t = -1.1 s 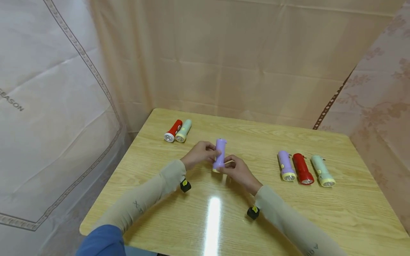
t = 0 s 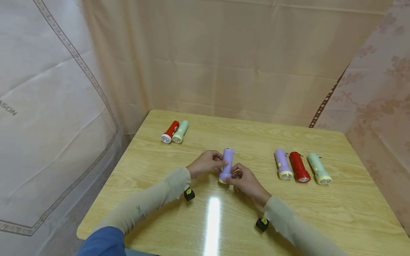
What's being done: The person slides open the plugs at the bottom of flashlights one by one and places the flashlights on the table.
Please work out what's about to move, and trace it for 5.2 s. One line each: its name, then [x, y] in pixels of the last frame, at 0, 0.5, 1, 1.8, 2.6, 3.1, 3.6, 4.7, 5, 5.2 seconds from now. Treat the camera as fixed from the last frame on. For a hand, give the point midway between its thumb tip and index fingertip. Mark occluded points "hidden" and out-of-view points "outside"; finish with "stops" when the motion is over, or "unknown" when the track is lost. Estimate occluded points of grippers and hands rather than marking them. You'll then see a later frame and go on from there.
left hand: [227, 162] [228, 162] [228, 163] [227, 154] [228, 152] [227, 151] [228, 152] [227, 155] stops

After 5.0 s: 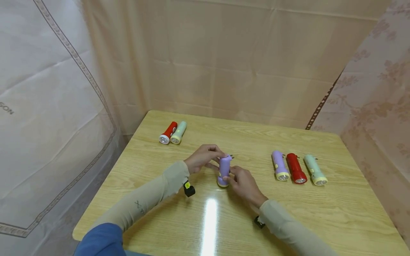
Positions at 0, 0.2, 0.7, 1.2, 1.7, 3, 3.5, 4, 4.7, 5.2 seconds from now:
purple flashlight: [224, 171] [223, 172] [224, 169] [224, 167] [221, 165] [239, 162] [250, 160] [257, 161] [262, 161] [262, 161]
left hand: [225, 156] [224, 157] [226, 159] [226, 158] [221, 153] [240, 149] [251, 149] [257, 150] [262, 152] [262, 152]
right hand: [224, 174] [223, 174] [224, 176] [223, 174] [223, 174] [241, 170] [252, 169] [259, 169] [264, 169] [265, 168]

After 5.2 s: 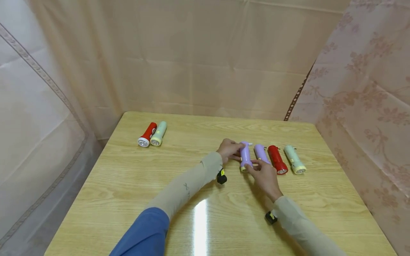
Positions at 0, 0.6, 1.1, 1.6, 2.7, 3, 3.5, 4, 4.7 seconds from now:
left hand: [245, 147] [244, 147] [243, 148] [243, 149] [236, 155] [233, 156] [225, 162] [212, 166] [205, 170]
right hand: [248, 163] [249, 162] [249, 161] [251, 161] [252, 158] [249, 160] [240, 167] [231, 175] [222, 183]

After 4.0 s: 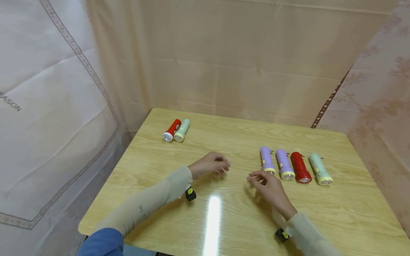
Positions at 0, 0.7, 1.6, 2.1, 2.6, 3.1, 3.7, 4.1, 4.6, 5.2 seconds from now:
left hand: [231, 165] [224, 168] [216, 159] [203, 147] [192, 139] [185, 132] [179, 128] [180, 126] [179, 129] [179, 130]
right hand: [249, 177] [239, 184] [234, 179] [227, 171] [220, 166] [210, 157] [199, 147] [189, 143] [185, 140] [182, 137]

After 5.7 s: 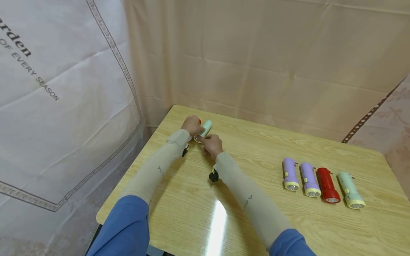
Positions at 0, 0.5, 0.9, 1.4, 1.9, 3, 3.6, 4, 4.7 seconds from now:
mint green flashlight: [204, 131] [204, 131] [205, 131] [205, 131] [208, 132] [208, 131] [208, 133] [208, 134] [214, 140]
left hand: [201, 130] [204, 129] [204, 130] [205, 129] [206, 130] [208, 128] [210, 128] [210, 129] [215, 134]
right hand: [199, 138] [203, 134] [205, 135] [206, 135] [210, 134] [208, 137] [207, 139] [208, 141] [213, 147]

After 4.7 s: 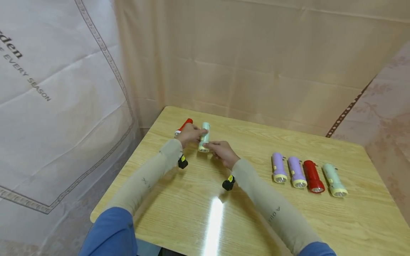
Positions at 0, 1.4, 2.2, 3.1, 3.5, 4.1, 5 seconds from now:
mint green flashlight: [204, 137] [219, 149] [228, 157] [235, 167] [237, 170] [239, 171] [241, 172]
left hand: [206, 133] [221, 144] [229, 152] [238, 162] [240, 165] [241, 165] [246, 161]
right hand: [204, 145] [219, 156] [227, 165] [235, 176] [237, 178] stops

